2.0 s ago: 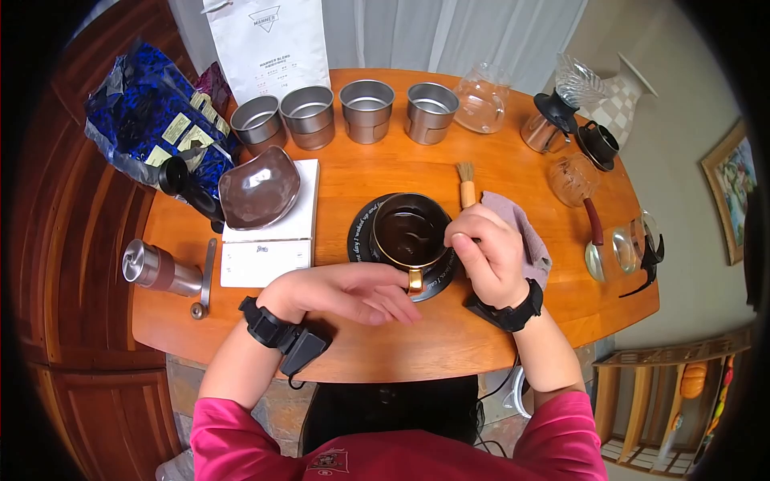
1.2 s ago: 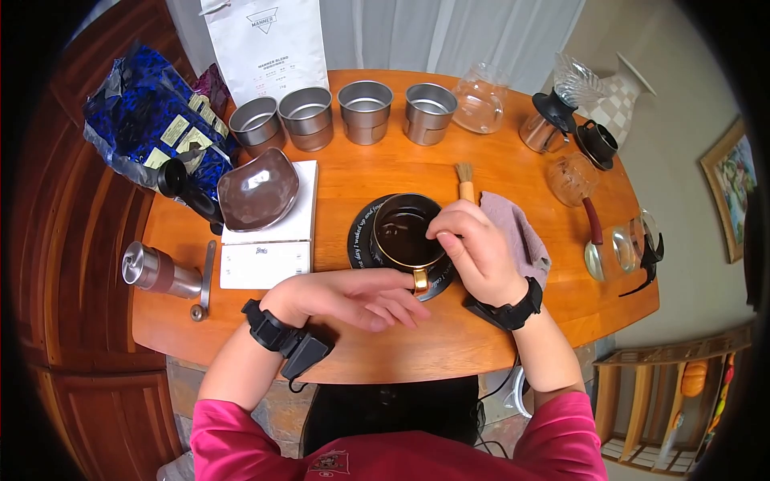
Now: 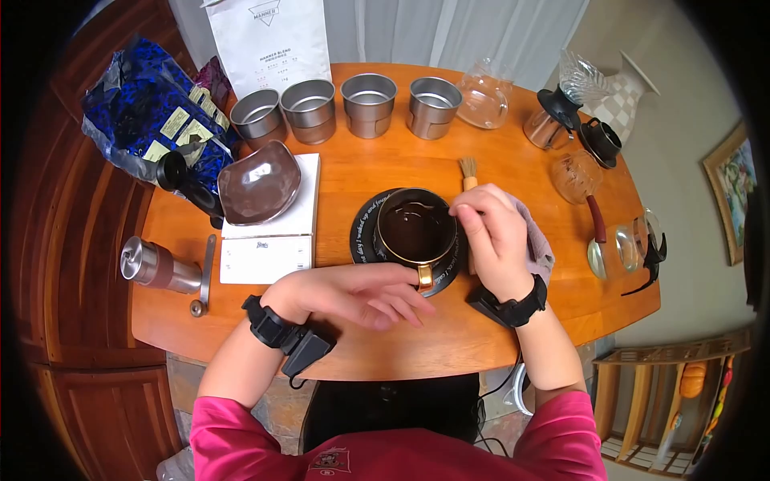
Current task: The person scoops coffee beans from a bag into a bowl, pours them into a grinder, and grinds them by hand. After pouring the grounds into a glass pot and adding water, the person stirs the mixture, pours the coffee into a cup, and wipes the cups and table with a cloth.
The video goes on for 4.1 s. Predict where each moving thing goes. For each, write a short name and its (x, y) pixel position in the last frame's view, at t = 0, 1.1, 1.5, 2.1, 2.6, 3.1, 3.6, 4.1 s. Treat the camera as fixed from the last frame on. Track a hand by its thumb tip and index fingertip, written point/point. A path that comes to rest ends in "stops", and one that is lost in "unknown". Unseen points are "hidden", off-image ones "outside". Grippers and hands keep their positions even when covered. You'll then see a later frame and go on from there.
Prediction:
left hand: (379, 328)/(431, 283) (376, 322)/(427, 279) (372, 322)/(425, 278) (371, 322)/(425, 278) (369, 323)/(422, 277) (367, 322)/(419, 277) (371, 323)/(424, 278) (365, 322)/(419, 274)
right hand: (460, 210)/(458, 209) (459, 216)/(456, 213) (450, 222)/(447, 217) (452, 218)/(451, 212) (453, 219)/(452, 214) (450, 221)/(450, 215) (453, 223)/(452, 218) (442, 239)/(438, 232)

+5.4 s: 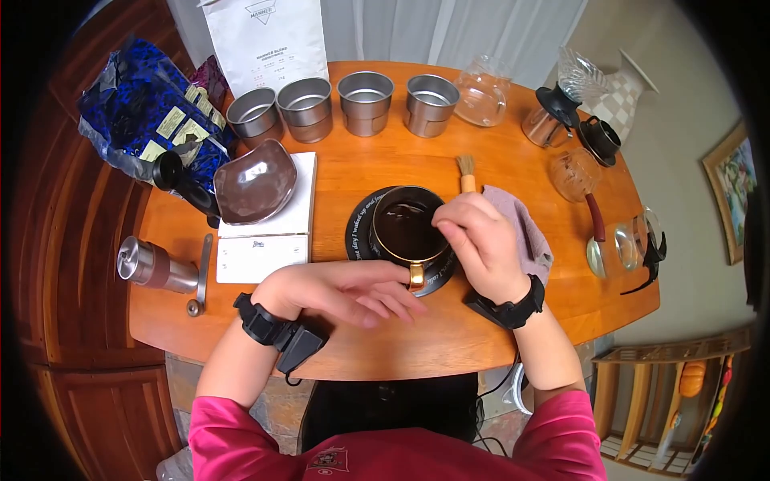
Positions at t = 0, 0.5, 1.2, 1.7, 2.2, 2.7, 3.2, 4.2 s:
gold spoon with black handle: hidden hidden (442, 235) (441, 216) (434, 212) (436, 214) (437, 222) (439, 239)
right hand: (445, 224)/(442, 221) (444, 221)/(442, 216) (462, 221)/(460, 220) (458, 214)/(456, 212) (451, 216)/(450, 212) (454, 216)/(450, 213) (449, 217)/(449, 215) (456, 230)/(453, 228)

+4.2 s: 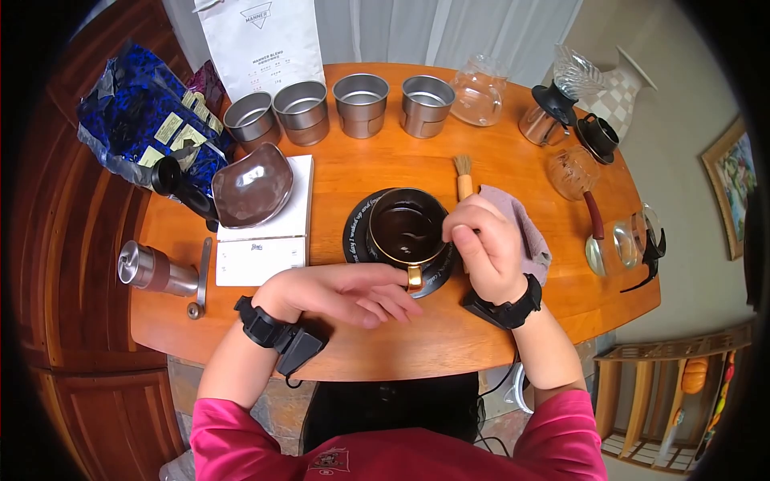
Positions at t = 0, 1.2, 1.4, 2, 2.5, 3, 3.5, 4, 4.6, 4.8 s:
gold spoon with black handle: (433, 239) (430, 249) hidden hidden hidden (437, 232) (436, 213) (436, 218) (437, 223) (437, 225)
right hand: (450, 230)/(447, 229) (448, 235)/(445, 235) (438, 226)/(436, 223) (439, 222)/(438, 222) (437, 231)/(436, 231) (455, 218)/(455, 222) (452, 210)/(454, 210) (438, 221)/(440, 219) (438, 221)/(440, 219) (453, 219)/(455, 220)

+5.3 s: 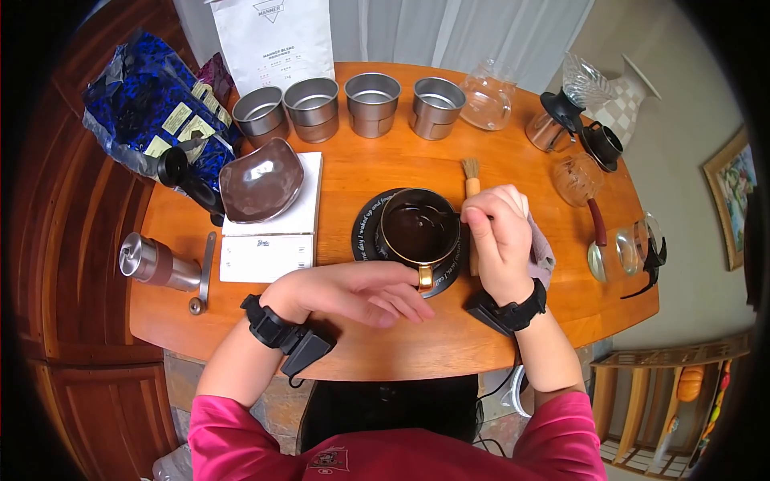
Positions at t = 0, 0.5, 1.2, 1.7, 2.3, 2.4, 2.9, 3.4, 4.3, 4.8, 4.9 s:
gold spoon with black handle: (449, 216) (445, 219) hidden hidden hidden hidden hidden hidden (442, 248) (446, 242) (447, 242)
right hand: (464, 214)/(466, 215) (458, 219)/(461, 220) (453, 237)/(454, 237) (457, 232)/(456, 235) (448, 235)/(449, 234) (455, 220)/(456, 221) (448, 228)/(449, 225) (456, 220)/(455, 221) (456, 239)/(456, 240) (460, 229)/(462, 230) (450, 236)/(452, 236)

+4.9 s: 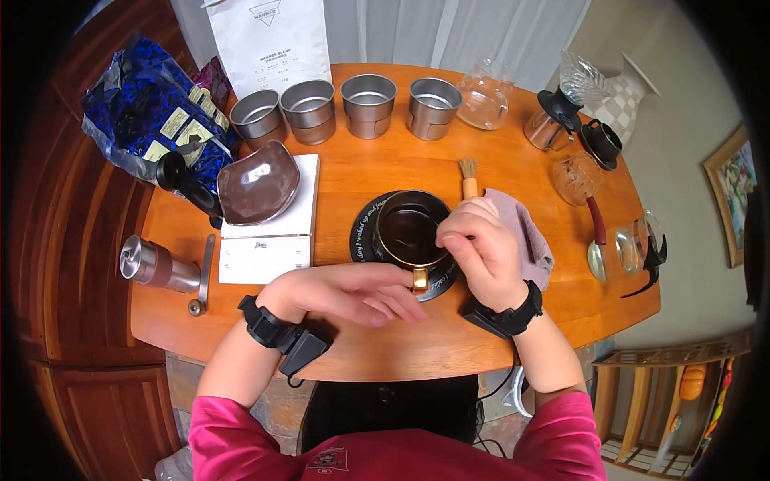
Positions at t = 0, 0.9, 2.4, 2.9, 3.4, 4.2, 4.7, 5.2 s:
gold spoon with black handle: (441, 242) (443, 238) (442, 222) (446, 223) (440, 218) (434, 219) stops
wooden-handled brush: (469, 195) (469, 195) (469, 195) (469, 195) (469, 195) (469, 195) (508, 237) (574, 270)
mauve cloth: (528, 236) (528, 236) (528, 236) (528, 236) (528, 236) (528, 236) (563, 265) (607, 300)
left hand: (371, 326)/(424, 282) (368, 327)/(421, 283) (368, 328)/(426, 283) (366, 327)/(423, 282) (370, 331)/(428, 285) (366, 323)/(363, 279) (389, 299)/(363, 224) (388, 293)/(371, 221)
right hand: (444, 236)/(446, 236) (455, 230)/(458, 229) (452, 224)/(454, 221) (456, 222)/(459, 223) (457, 207)/(457, 208) (508, 196)/(510, 196) (483, 242)/(493, 254) (553, 272)/(563, 270)

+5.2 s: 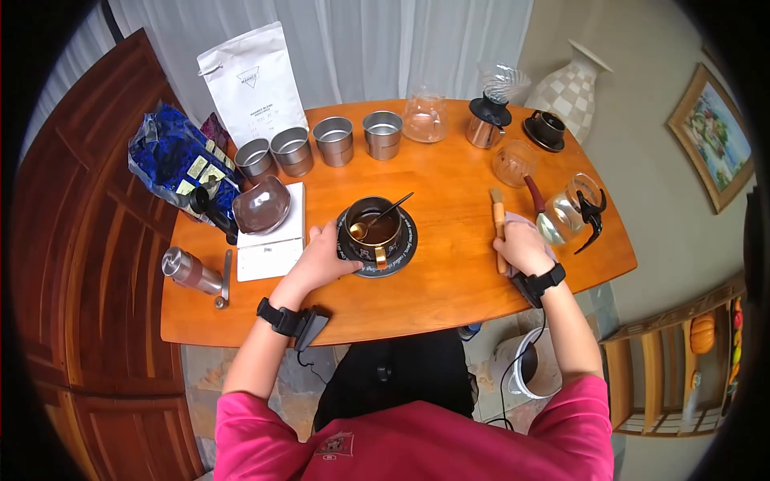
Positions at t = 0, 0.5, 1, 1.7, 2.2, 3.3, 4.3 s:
black cup with gold handle: (373, 226) (386, 222) (431, 188) (454, 158) (459, 156) stops
black saucer with white lettering: (377, 240) (388, 236) (427, 204) (448, 172) (454, 169) stops
mauve cloth: (529, 243) (533, 247) (533, 247) (533, 247) (533, 247) (533, 247) (513, 241)
left hand: (359, 269)/(342, 221) (370, 266)/(356, 224) (417, 228)/(404, 193) (442, 193)/(423, 171) (450, 190)/(430, 168) (400, 226)/(401, 215) (366, 228)/(374, 230)
right hand: (495, 239)/(506, 238) (418, 268)/(426, 230) (452, 235)/(463, 203) (468, 199)/(480, 179) (476, 194)/(485, 177) (498, 232)/(507, 225) (524, 256)/(532, 240)

